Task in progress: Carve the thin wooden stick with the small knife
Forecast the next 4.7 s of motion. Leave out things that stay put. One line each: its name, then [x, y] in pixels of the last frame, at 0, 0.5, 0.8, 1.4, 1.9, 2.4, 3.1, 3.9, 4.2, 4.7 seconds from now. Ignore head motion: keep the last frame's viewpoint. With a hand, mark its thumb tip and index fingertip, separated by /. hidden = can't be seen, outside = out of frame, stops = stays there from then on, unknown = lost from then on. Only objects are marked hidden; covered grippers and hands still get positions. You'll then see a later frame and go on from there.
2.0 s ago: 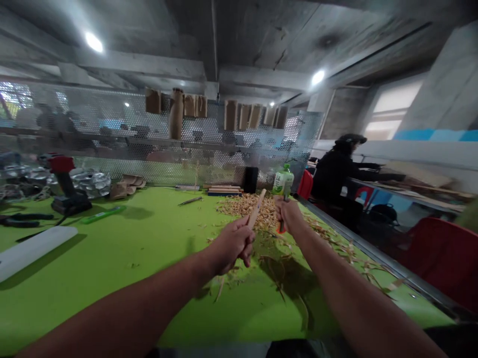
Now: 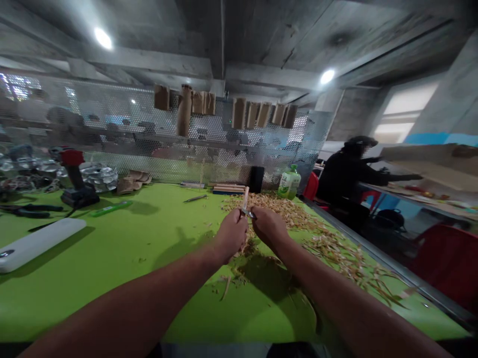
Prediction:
thin wooden stick: [244, 209] [251, 220] [269, 226] [249, 216] [255, 223] [251, 211] [261, 216] [252, 216] [258, 217] [249, 211]
small knife with orange handle: [252, 215] [261, 209] [286, 207] [259, 212] [286, 204] [256, 215] [289, 203] [260, 212] [273, 201] [259, 212]
left hand: [250, 220]/[247, 222] [255, 228]/[258, 231] [271, 237]/[273, 238] [254, 226]/[254, 227] [261, 229]/[265, 233] [255, 217]/[255, 216] [265, 226]/[266, 212] [260, 221]/[262, 214] [269, 231]/[266, 215] [256, 219]/[256, 214]
right hand: [255, 216]/[251, 218] [265, 210]/[261, 211] [285, 208]/[283, 210] [261, 212]/[258, 214] [283, 204]/[280, 204] [256, 214]/[254, 217] [285, 205]/[282, 205] [260, 211]/[257, 211] [276, 206]/[272, 205] [258, 211]/[255, 211]

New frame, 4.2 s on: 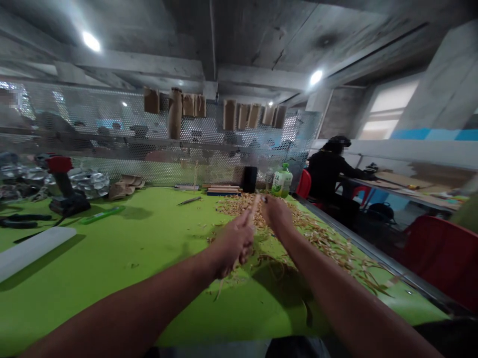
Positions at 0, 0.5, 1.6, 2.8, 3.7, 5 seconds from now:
thin wooden stick: [251, 217] [242, 212] [271, 227] [265, 226] [247, 217] [242, 235]
small knife with orange handle: [266, 201] [253, 212] hidden hidden [259, 207] [264, 216]
left hand: [262, 231]/[259, 215] [248, 219]/[249, 214] [271, 239]/[277, 228] [264, 233]/[270, 224] [256, 229]/[258, 212] [254, 227]/[250, 236]
right hand: [269, 205]/[265, 205] [252, 211]/[249, 211] unknown

